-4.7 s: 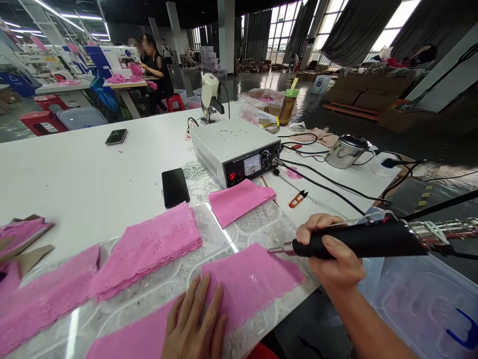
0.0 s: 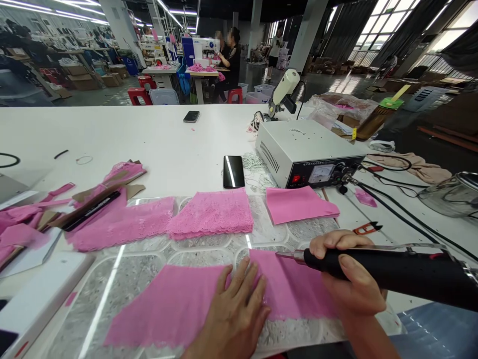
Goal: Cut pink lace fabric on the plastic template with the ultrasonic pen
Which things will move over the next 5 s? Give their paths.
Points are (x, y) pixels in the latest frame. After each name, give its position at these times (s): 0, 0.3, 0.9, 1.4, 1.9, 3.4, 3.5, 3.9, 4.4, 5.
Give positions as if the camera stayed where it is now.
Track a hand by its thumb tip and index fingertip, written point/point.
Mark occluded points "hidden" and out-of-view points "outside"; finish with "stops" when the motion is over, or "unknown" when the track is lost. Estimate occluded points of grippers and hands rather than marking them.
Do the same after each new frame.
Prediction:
black ultrasonic cutting pen: (394, 269) (385, 283) (333, 280) (348, 287) (343, 298) (297, 308) stops
lined pink lace panel: (291, 285) (291, 285) (291, 285) (291, 285) (291, 285) (273, 287) (253, 285) (212, 288) (185, 316) (185, 315)
left hand: (265, 302)/(267, 280) (269, 321)/(269, 304) (266, 338)/(265, 321) (261, 334)/(265, 323) (259, 330)/(265, 324) (268, 267)/(270, 267) (229, 270)/(238, 267) (156, 298)/(161, 301) (109, 340)/(118, 352) (110, 345)/(118, 351)
right hand: (339, 255)/(340, 249) (345, 263)/(343, 254) (311, 267)/(308, 256) (318, 273)/(312, 261) (320, 284)/(314, 277) unknown

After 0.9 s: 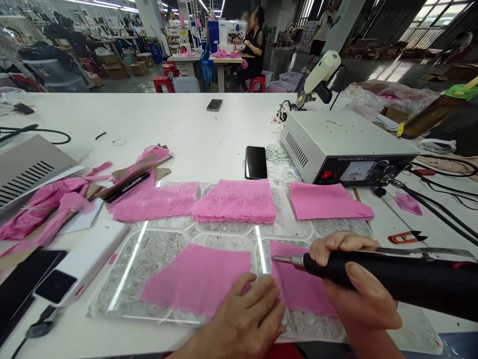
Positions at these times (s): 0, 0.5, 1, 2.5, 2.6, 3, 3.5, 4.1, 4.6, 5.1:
black ultrasonic cutting pen: (396, 276) (423, 285) (413, 295) (338, 297) stops
lined pink lace panel: (302, 284) (302, 284) (302, 284) (294, 276) (274, 270) (234, 267) (210, 287) (210, 286) (203, 281) (147, 200)
lined pink lace panel: (200, 280) (200, 280) (200, 280) (200, 280) (200, 280) (200, 280) hidden hidden (205, 282) (153, 213)
left hand: (286, 322)/(284, 307) (281, 318)/(285, 309) (279, 314)/(284, 310) (294, 257)/(296, 257) (254, 254)/(263, 253) (184, 267)/(188, 271) (144, 296)/(151, 307) (144, 300)/(151, 306) (141, 265)/(144, 277) (108, 199)/(115, 205)
right hand: (349, 263)/(345, 252) (359, 270)/(351, 257) (360, 281)/(352, 273) unknown

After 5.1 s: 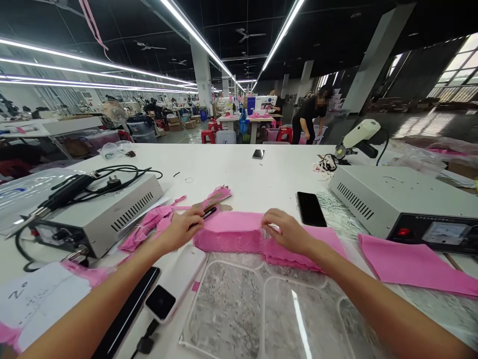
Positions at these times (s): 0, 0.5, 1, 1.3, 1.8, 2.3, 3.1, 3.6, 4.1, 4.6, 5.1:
sheer pink lace piece: hidden (301, 243) (304, 242) (306, 240) (305, 323) (335, 315) stops
sheer pink lace piece: hidden hidden hidden hidden (308, 244) (308, 244) (309, 239) (309, 238) (309, 239) (318, 225) (445, 326)
left hand: (204, 224)/(204, 230) (259, 257)/(262, 254) (277, 235)/(280, 243) (275, 247)/(275, 256) (264, 278)/(262, 284) (269, 250)/(266, 254) (271, 253)/(268, 256) (275, 251)/(271, 247) (273, 248)/(269, 245) (333, 251)/(319, 253) (383, 321)/(385, 332)
right hand: (264, 224)/(264, 230) (312, 247)/(305, 245) (304, 257)/(304, 244) (330, 260)/(316, 255) (357, 324)/(333, 308) (328, 261)/(317, 258) (283, 248)/(283, 259) (281, 247)/(285, 256) (283, 236)/(288, 246) (333, 211)/(334, 220) outside

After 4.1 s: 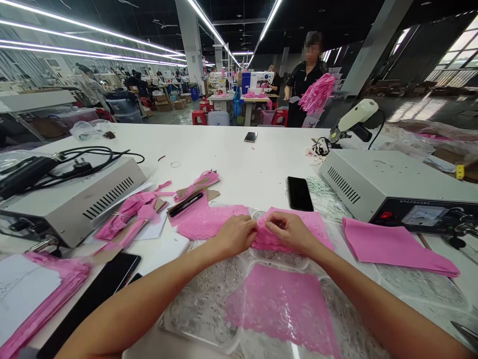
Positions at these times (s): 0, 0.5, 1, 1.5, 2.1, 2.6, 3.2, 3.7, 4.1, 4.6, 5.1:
sheer pink lace piece: (293, 225) (305, 212) (423, 305) (432, 336) (406, 343) stops
plain pink mesh lining piece: hidden hidden hidden hidden (401, 238) (398, 238) (403, 239) (407, 241) (403, 240) (439, 317) (442, 326)
plain pink mesh lining piece: hidden hidden hidden hidden hidden hidden hidden hidden (400, 238) (426, 312) (428, 322)
left hand: (258, 234)/(254, 231) (316, 236)/(301, 238) (355, 298)/(355, 307) (351, 311)/(354, 320) (367, 252)/(363, 240) (369, 250)/(364, 238) unknown
right hand: (267, 222)/(271, 232) (318, 197)/(318, 206) outside outside (411, 268)/(395, 261) (409, 261)/(393, 256) (406, 261)/(394, 256) (391, 253)/(384, 247) (410, 259)/(401, 255) (470, 349)/(448, 344) outside

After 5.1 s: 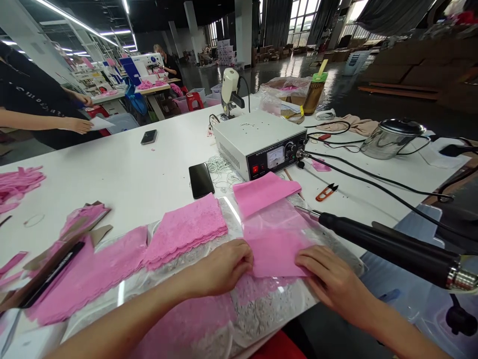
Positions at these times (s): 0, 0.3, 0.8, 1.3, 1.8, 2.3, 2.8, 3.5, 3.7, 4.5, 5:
plain pink mesh lining piece: (276, 253) (276, 252) (275, 250) (270, 257) (272, 257) (266, 257) (282, 250) (272, 244) (274, 243) (280, 246) (266, 245)
plain pink mesh lining piece: (276, 251) (276, 249) (275, 245) (275, 234) (271, 218) (273, 206) stops
left hand: (248, 263)/(247, 270) (247, 259)/(247, 267) (245, 258)/(244, 266) (259, 228)/(260, 230) (264, 206)/(261, 199) (259, 194)/(256, 187) (283, 275)/(275, 257) (285, 262)/(283, 264) (285, 262)/(285, 262) (279, 261)/(284, 271) (308, 257)/(310, 266)
right hand: (306, 266)/(295, 265) (298, 268)/(287, 267) (301, 262)/(291, 263) (300, 268)/(289, 270) (301, 267)/(290, 269) (298, 263)/(290, 267) (301, 262)/(292, 262) (298, 258)/(293, 260) (301, 257)/(293, 255) (330, 255)/(318, 253) (321, 255)/(311, 255)

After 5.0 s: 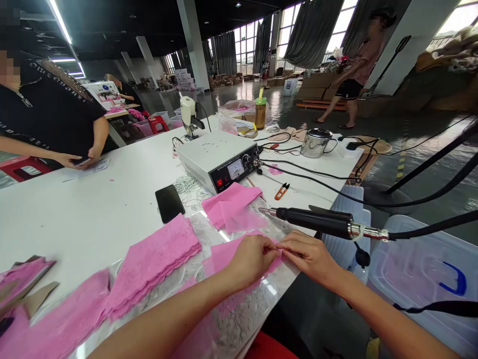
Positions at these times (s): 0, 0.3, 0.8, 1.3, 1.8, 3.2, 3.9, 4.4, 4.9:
plain pink mesh lining piece: (239, 253) (239, 253) (238, 253) (239, 253) (240, 253) (249, 265) (249, 265) (249, 260) (252, 261)
plain pink mesh lining piece: hidden hidden hidden (242, 249) (243, 250) (173, 332) outside (191, 347) (191, 347)
left hand: (274, 253)/(278, 261) (275, 254)/(277, 262) (275, 251)/(278, 257) (276, 251)/(276, 259) (277, 256)/(279, 264) outside outside (208, 290)/(221, 292) (223, 280)/(226, 291)
right hand: (281, 248)/(275, 251) (280, 248)/(272, 251) (281, 246)/(267, 234) (283, 249)/(282, 259) (277, 249)/(277, 258) (215, 310)/(204, 315) (195, 339)/outside (293, 259)/(286, 258) (296, 248)/(291, 248)

